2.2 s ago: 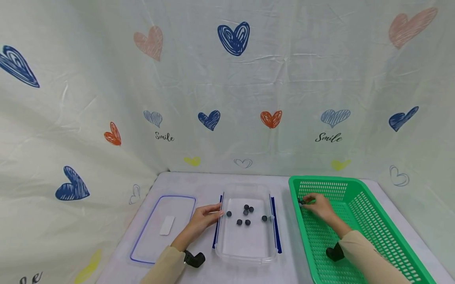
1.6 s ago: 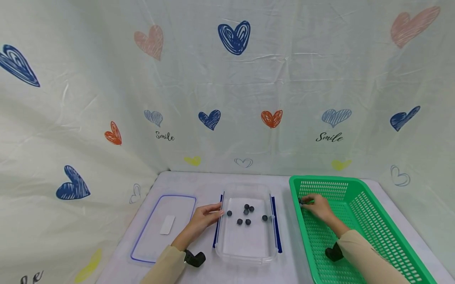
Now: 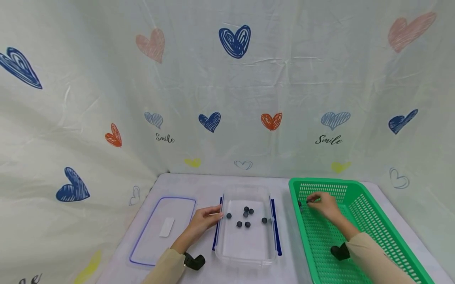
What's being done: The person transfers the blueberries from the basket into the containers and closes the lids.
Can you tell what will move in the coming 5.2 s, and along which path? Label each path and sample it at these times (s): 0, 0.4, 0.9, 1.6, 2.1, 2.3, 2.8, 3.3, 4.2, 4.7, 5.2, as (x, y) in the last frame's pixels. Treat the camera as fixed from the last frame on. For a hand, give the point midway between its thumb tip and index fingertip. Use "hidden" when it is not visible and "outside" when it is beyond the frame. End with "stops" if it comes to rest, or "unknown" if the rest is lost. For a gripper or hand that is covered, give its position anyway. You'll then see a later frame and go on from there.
dark blueberry: (308, 201) (310, 199) (311, 195) (306, 189) (295, 185) (290, 186) (277, 186) (266, 187) (255, 198) (255, 204) (254, 207)
right hand: (308, 204) (310, 202) (311, 198) (305, 192) (294, 188) (288, 187) (274, 187) (264, 189) (253, 202) (253, 208) (253, 211)

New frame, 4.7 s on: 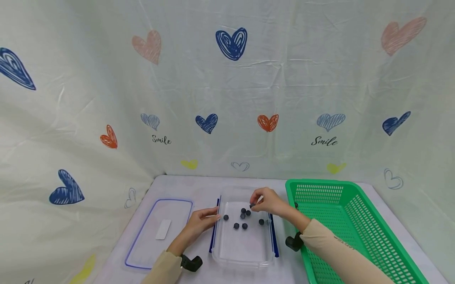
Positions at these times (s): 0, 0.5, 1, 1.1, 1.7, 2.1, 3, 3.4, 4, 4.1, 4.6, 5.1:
dark blueberry: (252, 205) (251, 209) (256, 228) stops
right hand: (250, 209) (250, 212) (252, 209) (253, 207) (266, 194) (280, 189) (299, 203) (298, 210) (297, 213) (297, 213) (298, 211) (301, 204)

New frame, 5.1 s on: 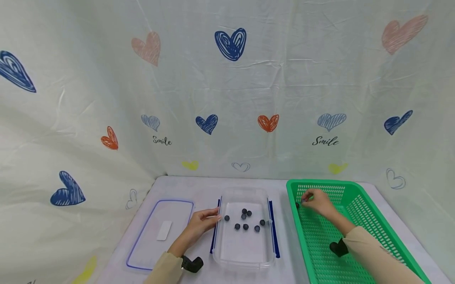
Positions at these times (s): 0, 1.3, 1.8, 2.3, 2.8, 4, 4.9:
pale blueberry: (301, 201) (285, 182) (269, 180) (253, 184) (243, 189) (233, 197) (232, 202)
right hand: (302, 204) (285, 185) (268, 183) (251, 186) (242, 191) (230, 199) (236, 193)

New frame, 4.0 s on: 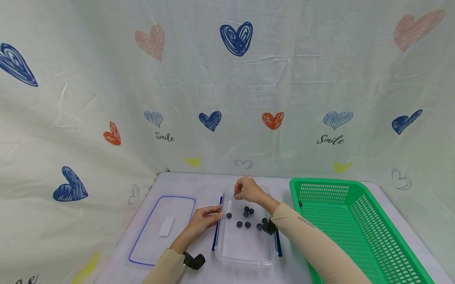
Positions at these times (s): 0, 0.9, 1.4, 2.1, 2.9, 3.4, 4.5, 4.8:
right hand: (233, 197) (238, 192) (248, 185) (275, 174) (303, 187) (304, 198) (300, 206) (299, 204)

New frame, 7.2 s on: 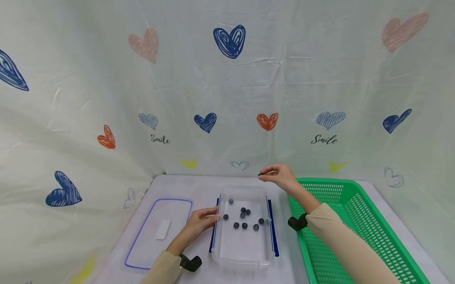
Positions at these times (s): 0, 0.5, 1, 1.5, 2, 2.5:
dark blueberry: (259, 174) (250, 179) (245, 182) (239, 186) (235, 189) (231, 192)
right hand: (258, 177) (248, 181) (242, 184) (238, 189) (233, 191) (230, 195)

